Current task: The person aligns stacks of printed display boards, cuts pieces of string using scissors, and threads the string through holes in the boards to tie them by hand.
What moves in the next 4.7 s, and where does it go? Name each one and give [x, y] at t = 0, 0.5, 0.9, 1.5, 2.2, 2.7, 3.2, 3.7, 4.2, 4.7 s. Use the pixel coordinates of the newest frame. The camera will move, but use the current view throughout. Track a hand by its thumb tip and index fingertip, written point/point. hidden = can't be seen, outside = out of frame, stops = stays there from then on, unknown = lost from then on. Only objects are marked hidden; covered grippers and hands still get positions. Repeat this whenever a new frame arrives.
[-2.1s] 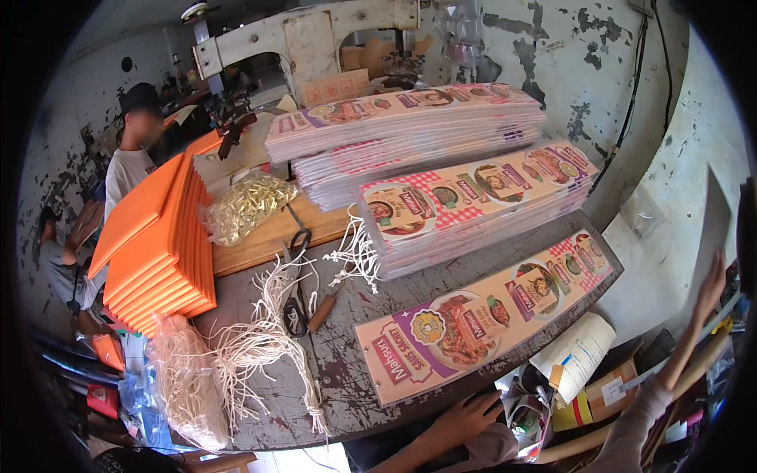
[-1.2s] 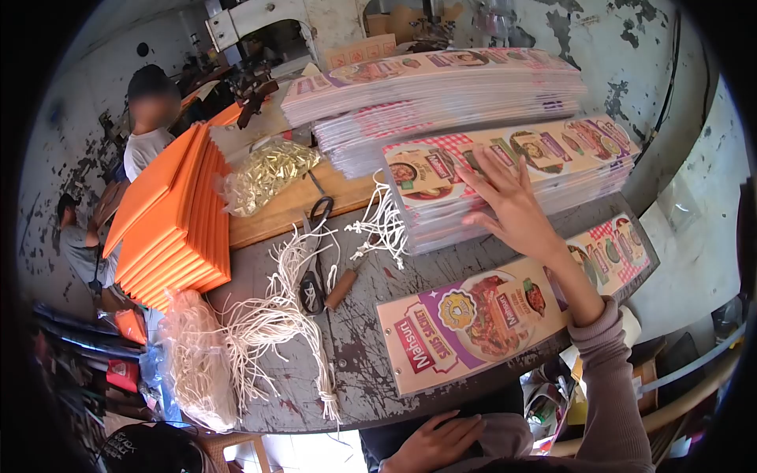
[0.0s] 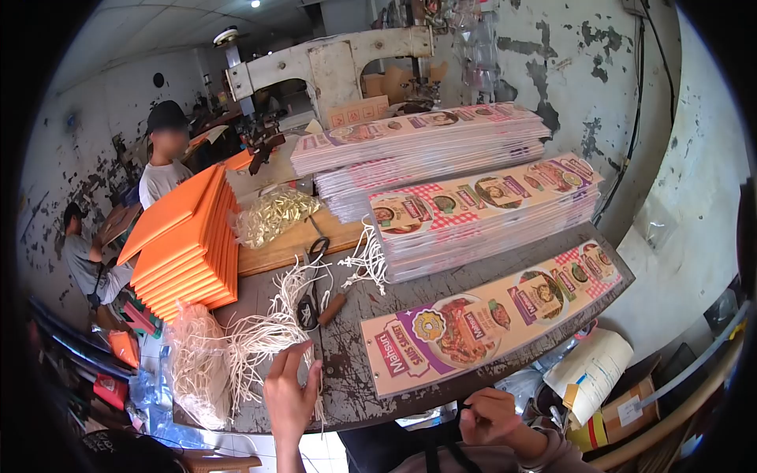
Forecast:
stack of printed display boards: [485, 213] [485, 213] [485, 213] [468, 225] [464, 225] stops
left hand: [318, 365]/[308, 346] [337, 334]/[332, 316] [378, 290]/[360, 233] [355, 182]/[381, 187] [358, 190]/[378, 188] [371, 228]/[378, 185] [380, 245]/[384, 188] [385, 238]/[390, 195] [385, 237]/[390, 200] [382, 252]/[392, 198]
right hand: [464, 411]/[518, 408] [471, 361]/[483, 346] [516, 307]/[527, 275] [426, 279]/[415, 231] [425, 249]/[414, 214] [433, 243]/[420, 216] [432, 233]/[427, 218] [428, 239]/[421, 218] [426, 234]/[415, 217] [428, 230]/[421, 237]

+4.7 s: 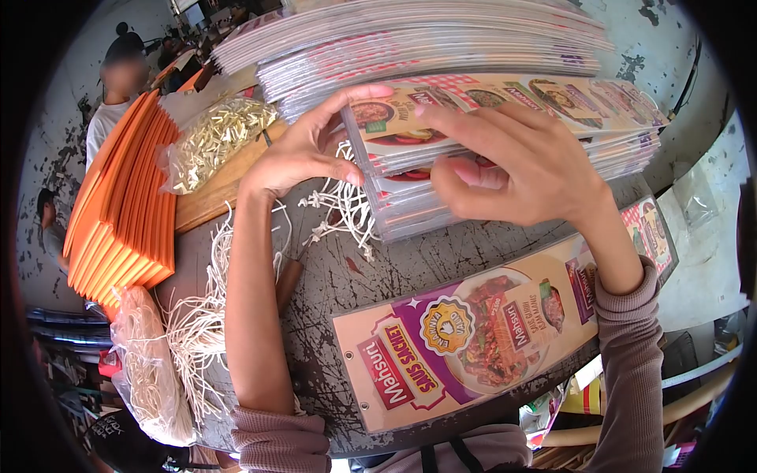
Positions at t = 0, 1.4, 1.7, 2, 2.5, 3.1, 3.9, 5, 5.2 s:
stack of printed display boards: [502, 148] [501, 148] [501, 146] [502, 147] [499, 146] [499, 144] [498, 145] [502, 144] [518, 140]
left hand: [366, 194]/[386, 88] [375, 163]/[382, 96] [378, 163]/[383, 95] [368, 190]/[388, 93] [372, 191]/[390, 91] [370, 178]/[386, 98] [371, 163]/[381, 95] [371, 189]/[386, 94] [369, 165]/[376, 80]
right hand: [465, 157]/[453, 174] [449, 200]/[434, 149] [444, 191]/[440, 161] [447, 176]/[452, 170] [451, 175]/[458, 167] [442, 187]/[457, 159] [427, 189]/[436, 169] [435, 203]/[415, 155] [492, 129]/[494, 51]

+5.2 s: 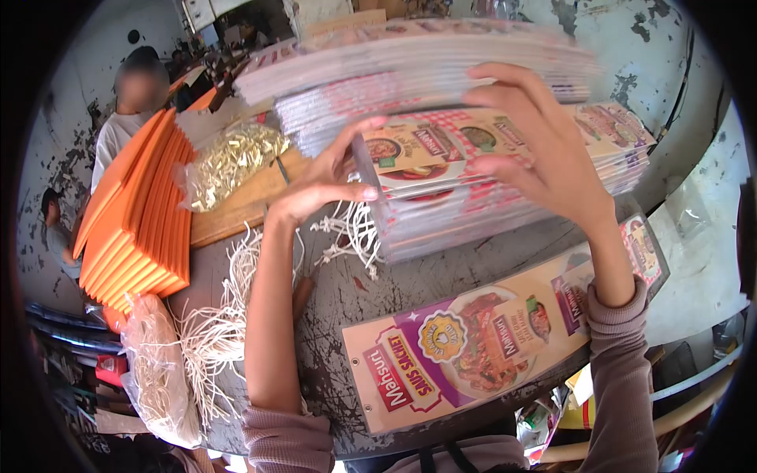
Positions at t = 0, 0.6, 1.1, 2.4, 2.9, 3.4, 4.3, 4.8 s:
stack of printed display boards: [503, 175] [526, 162] [525, 163] [523, 167] [519, 168] stops
bundle of white strings: [222, 329] [222, 329] [222, 329] [222, 329] [222, 329] [222, 329] [222, 329] [220, 348]
left hand: [376, 198]/[382, 120] [371, 112]/[370, 105] [556, 93]/[520, 92] [576, 106]/[549, 111] [566, 119]/[552, 110] [297, 384]/[316, 358] [284, 399]/[293, 390] [276, 392]/[282, 384]
right hand: [476, 170]/[478, 105] [460, 273]/[448, 210] [536, 239]/[515, 242] [587, 199]/[575, 152] [578, 184]/[570, 146] [554, 350]/[557, 328] [351, 447]/[346, 434] outside

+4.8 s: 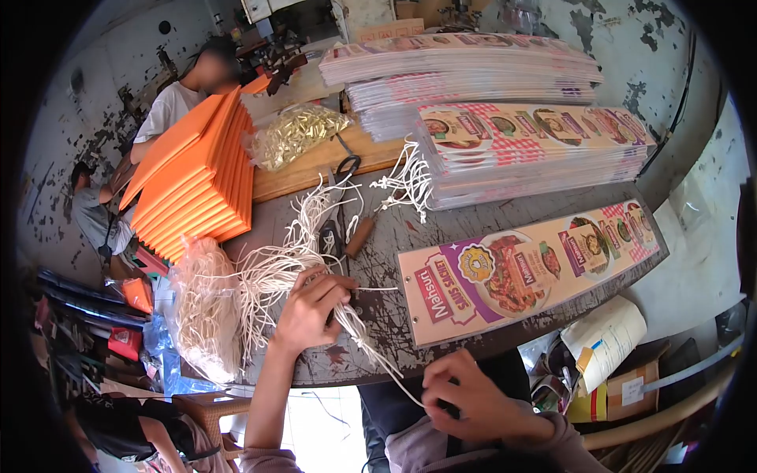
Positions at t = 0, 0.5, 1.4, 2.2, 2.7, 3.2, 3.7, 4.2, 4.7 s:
single white string: [408, 393] [559, 367] [472, 374] [440, 304] [442, 314] [524, 315] [457, 360] [431, 315] [423, 321]
left hand: [332, 313]/[342, 301] [328, 309]/[342, 297] [427, 353]/[408, 326] [409, 322]/[416, 311] [396, 326]/[399, 320] [361, 303]/[371, 305] [385, 295]/[409, 279] [397, 297]/[401, 273] [393, 293]/[404, 277]
right hand: [433, 406]/[437, 399] [692, 335]/[688, 339] [463, 308]/[453, 298] [436, 323]/[429, 306] [471, 324]/[466, 312] [655, 269]/[648, 287] [440, 287]/[432, 274] [422, 287]/[414, 269] [409, 299]/[402, 279]

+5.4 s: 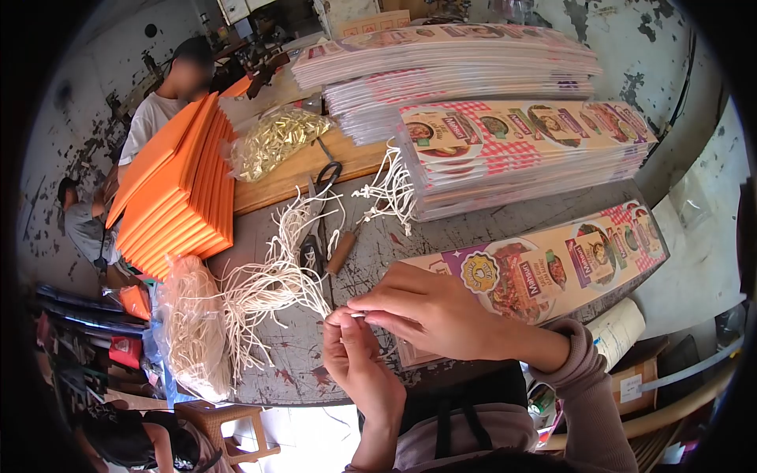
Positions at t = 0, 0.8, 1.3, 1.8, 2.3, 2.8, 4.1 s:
single white string: [361, 315] [360, 349] [406, 311] [383, 306] [393, 298] [380, 291] [367, 293]
left hand: [341, 317]/[357, 311] [308, 359]/[364, 307] [299, 345]/[370, 320] [382, 312]/[377, 327] [370, 300]/[380, 291] [371, 294]/[372, 275] [362, 296]/[359, 287]
right hand: [372, 326]/[359, 307] [369, 363]/[366, 346] [401, 299]/[405, 291] [384, 310]/[390, 301] [387, 286]/[392, 281] [383, 300]/[389, 287] [388, 297]/[381, 278]

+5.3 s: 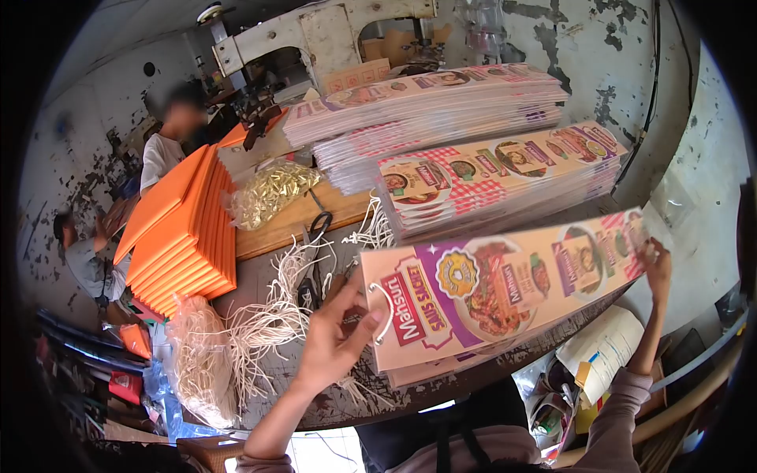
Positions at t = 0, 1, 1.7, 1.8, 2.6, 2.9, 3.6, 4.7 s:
stack of printed display boards: [502, 177] [502, 177] [494, 206] stops
Mahsuri printed display board: [511, 281] [494, 167] [494, 165] [491, 162] stops
single white string: [383, 310] [390, 186] stops
left hand: [380, 312]/[363, 268] [378, 162]/[384, 161] [369, 158]/[385, 155] [367, 158]/[384, 155] [339, 180]/[353, 176] [350, 283]/[348, 270] [353, 288]/[349, 276] [401, 376]/[399, 366]
right hand: [642, 248]/[652, 234] [609, 145]/[622, 143] [616, 129]/[619, 135] [619, 130]/[624, 137] [423, 281]/[417, 240] [385, 419]/[389, 404] [450, 454]/[447, 445] [426, 374]/[432, 347]

